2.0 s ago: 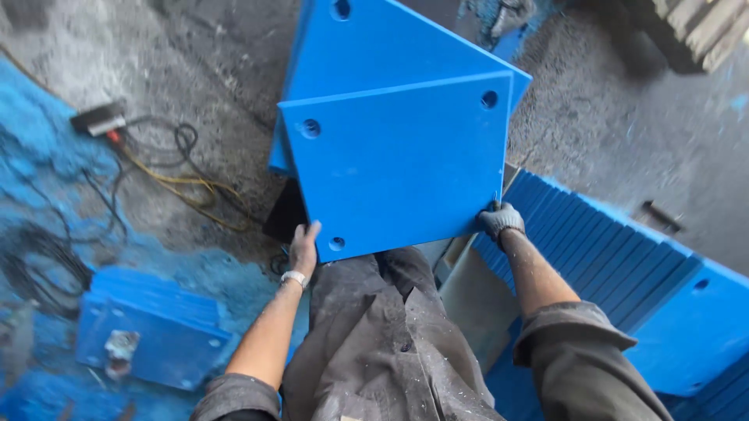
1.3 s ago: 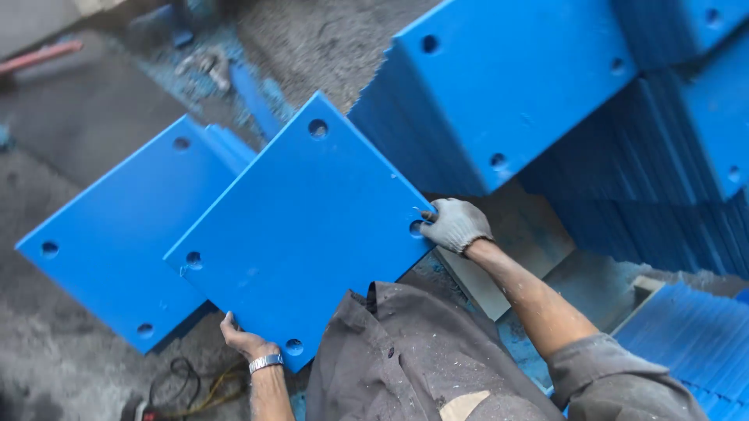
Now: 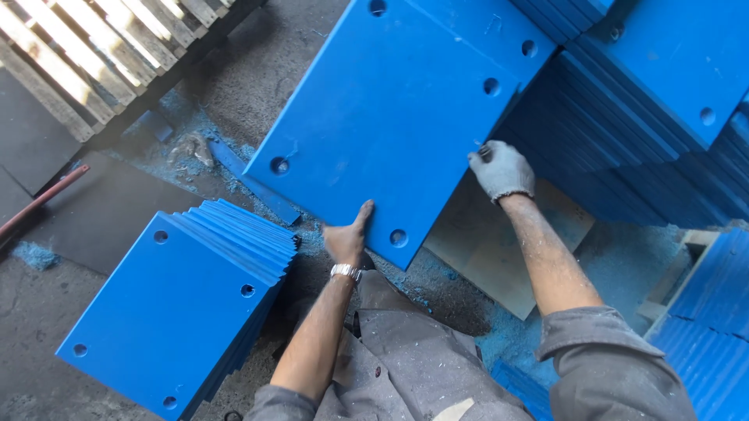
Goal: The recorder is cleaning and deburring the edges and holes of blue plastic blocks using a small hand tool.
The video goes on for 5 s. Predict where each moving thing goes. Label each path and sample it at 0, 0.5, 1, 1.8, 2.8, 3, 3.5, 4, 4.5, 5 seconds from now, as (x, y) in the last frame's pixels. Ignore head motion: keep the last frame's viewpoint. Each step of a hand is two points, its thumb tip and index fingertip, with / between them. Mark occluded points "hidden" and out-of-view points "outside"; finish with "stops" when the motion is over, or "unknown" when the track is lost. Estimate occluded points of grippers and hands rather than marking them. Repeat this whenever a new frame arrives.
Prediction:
blue plastic plate with four holes: (386, 123) (430, 75) (47, 370) stops
small deburring hand tool: (483, 152) (503, 102) (370, 216) (232, 287) (254, 283) (238, 282) (223, 277) (185, 254) (180, 251) (194, 260)
left hand: (367, 204)/(345, 216) (396, 146)/(379, 185) (291, 294)/(292, 305) (237, 331)/(189, 318) (236, 323)/(179, 318) (238, 322)/(180, 317) (223, 315)/(175, 319) (192, 306)/(162, 310) stops
right hand: (469, 155)/(482, 155) (495, 104)/(517, 94) (361, 220)/(378, 199) (234, 291)/(240, 282) (249, 284)/(261, 279) (234, 286)/(248, 277) (216, 281)/(233, 275) (189, 254)/(188, 248) (178, 251)/(182, 244) (192, 263)/(202, 255)

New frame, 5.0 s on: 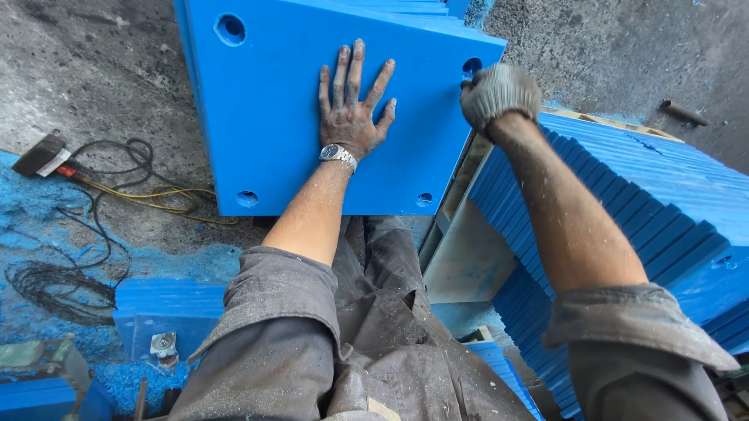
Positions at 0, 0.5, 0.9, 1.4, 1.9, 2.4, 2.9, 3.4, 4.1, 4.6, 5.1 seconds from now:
small deburring hand tool: (467, 84) (481, 82) (480, 58) (457, 71) (274, 37) (282, 17) (244, 18) (254, 126) (207, 101) (229, 121) (250, 142)
left hand: (393, 98)/(391, 62) (392, 99)/(389, 63) (393, 99)/(390, 63) (379, 99)/(379, 65) (251, 118)/(215, 108) (251, 121)/(213, 107) (251, 117)/(212, 104) (218, 87)/(180, 74) (252, 141)/(178, 104) (245, 137)/(177, 103) (239, 132)/(185, 112)
right hand: (466, 87)/(475, 95) (481, 85)/(484, 86) (484, 54)/(489, 52) (461, 78)/(463, 75) (278, 38)/(291, 29) (278, 18)/(310, 22) (230, 16)/(259, 7) (243, 134)/(272, 124) (206, 98)/(218, 91) (228, 123)/(233, 110) (239, 146)/(274, 150)

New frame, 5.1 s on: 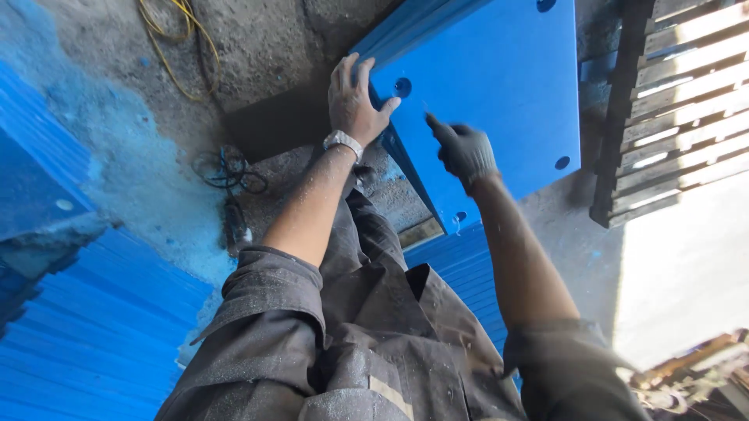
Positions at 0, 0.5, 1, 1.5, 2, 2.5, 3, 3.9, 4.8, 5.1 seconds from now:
blue plastic plate with four holes: (486, 105) (503, 108) (506, 130) (493, 117) (493, 114) (525, 136) (564, 235) (600, 363) (598, 360) (587, 342)
small deburring hand tool: (431, 120) (493, 222) (518, 233) (529, 235) (533, 234) (534, 225) (543, 328) (558, 390) (566, 381) (562, 367)
left hand: (396, 102)/(374, 57) (390, 112)/(380, 86) (378, 158)/(359, 141) (391, 130)/(366, 113) (406, 108)/(357, 96) (412, 75)/(376, 81) (483, 149)/(466, 134) (563, 355)/(577, 322) (649, 317)/(663, 294) (634, 285)/(623, 273)
right hand: (432, 119)/(433, 139) (478, 215)/(483, 227) (509, 232)/(511, 234) (525, 229)/(526, 230) (533, 227)/(518, 228) (532, 222)/(518, 219) (540, 324)/(537, 320) (561, 384)/(561, 394) (567, 376)/(570, 385) (562, 362)/(567, 371)

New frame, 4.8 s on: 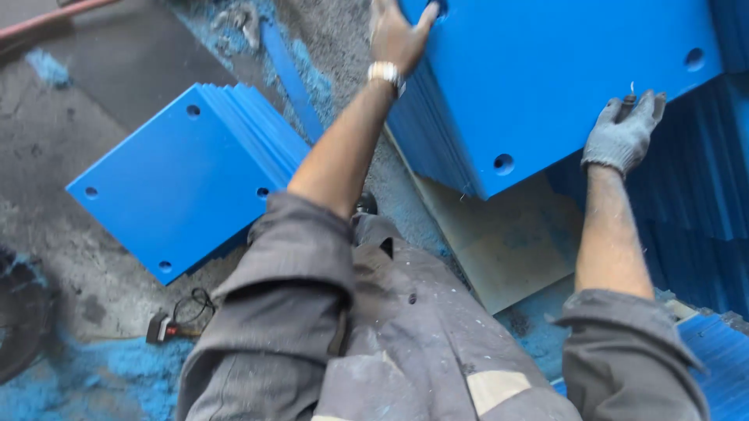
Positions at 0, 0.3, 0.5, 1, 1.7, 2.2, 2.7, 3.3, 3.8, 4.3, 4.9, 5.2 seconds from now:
blue plastic plate with four holes: (562, 64) (525, 80) (521, 93) (541, 162) (541, 162) (541, 162) (541, 162) (541, 162) (541, 162) (541, 162) hidden hidden
small deburring hand tool: (628, 103) (584, 117) (579, 137) (456, 223) (498, 220) (450, 270) (523, 246) (441, 304) (309, 248) (210, 191) (219, 180) (216, 187)
left hand: (436, 18)/outside (399, 34)/(392, 43) (370, 48)/(357, 45) (258, 269)/(259, 272) (241, 255)/(245, 254) (223, 288)/(227, 289) (222, 286)/(227, 284) (230, 290)/(235, 289) (205, 286)/(182, 282) (192, 264)/(162, 262) stops
right hand: (615, 103)/(647, 93) (573, 116)/(600, 105) (561, 138)/(587, 125) (443, 219)/(455, 228) (485, 217)/(495, 226) (441, 269)/(456, 277) (510, 239)/(517, 246) (432, 302)/(442, 320) (301, 257)/(312, 243) (209, 193)/(213, 188) (212, 185)/(227, 180) (212, 184)/(225, 178)

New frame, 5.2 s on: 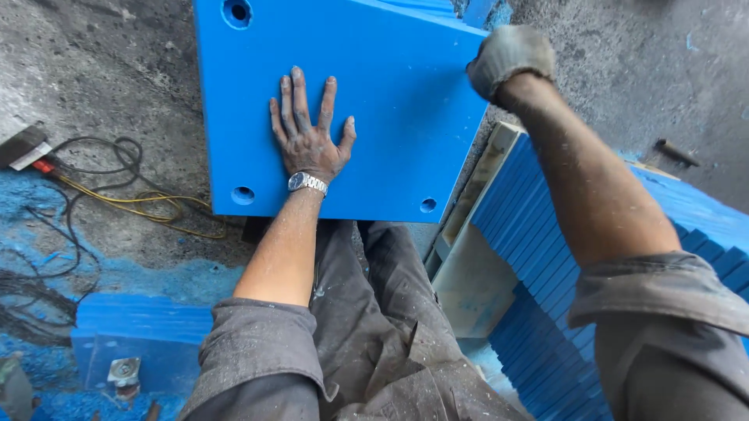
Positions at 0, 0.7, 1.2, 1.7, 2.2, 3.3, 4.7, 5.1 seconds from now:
small deburring hand tool: (472, 68) (362, 78) (276, 4) outside hidden (194, 179) (365, 200) (390, 189)
left hand: (352, 115)/(334, 78) (255, 156)/(216, 138) (247, 153)/(208, 136) (250, 152)/(209, 134) (249, 150)/(205, 134) (231, 191)/(156, 182) (266, 167)/(196, 161) (344, 190)/(316, 139)
right hand: (481, 63)/(497, 76) (373, 89)/(367, 67) outside (306, 13)/outside (274, 35)/(302, 18) (205, 181)/(204, 168) (357, 206)/(381, 193) (396, 196)/(407, 190)

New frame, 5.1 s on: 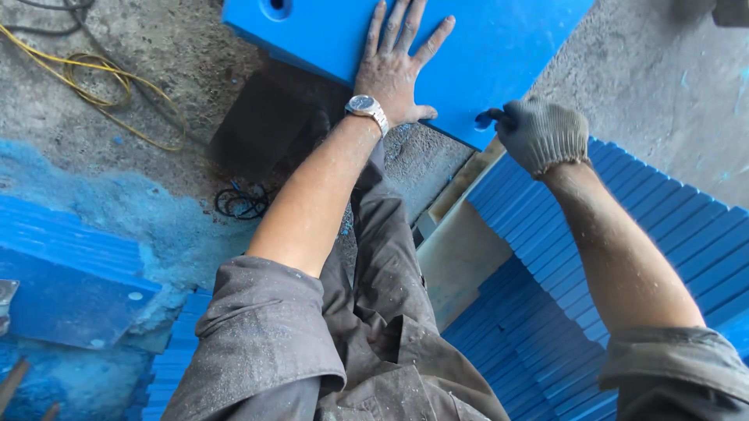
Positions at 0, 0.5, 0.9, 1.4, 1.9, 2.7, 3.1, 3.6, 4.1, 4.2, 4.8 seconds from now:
blue plastic plate with four holes: (433, 29) (433, 29) (433, 29) (433, 29) (433, 29) outside (459, 112) (694, 305) outside outside outside
small deburring hand tool: (494, 115) (509, 133) (570, 60) (489, 128) (499, 136) (494, 96) (486, 219) (648, 395) (695, 407) (706, 410) (700, 406)
left hand: (433, 105)/(452, 14) (433, 119)/(461, 21) (434, 122)/(464, 22) (433, 121)/(466, 18) (435, 115)/(465, 11) outside (282, 56)/(281, 55) (546, 183)/(530, 172) outside/(746, 275) outside/(746, 284) (715, 347)/(731, 295)
right hand: (501, 123)/(511, 121) (511, 135)/(518, 143) (552, 72)/(554, 88) (490, 132)/(501, 142) (505, 127)/(513, 136) (484, 108)/(490, 121) (480, 227)/(484, 235) (646, 398)/(638, 392) (694, 401)/(693, 407) (703, 402)/(700, 410) (697, 399)/(690, 407)

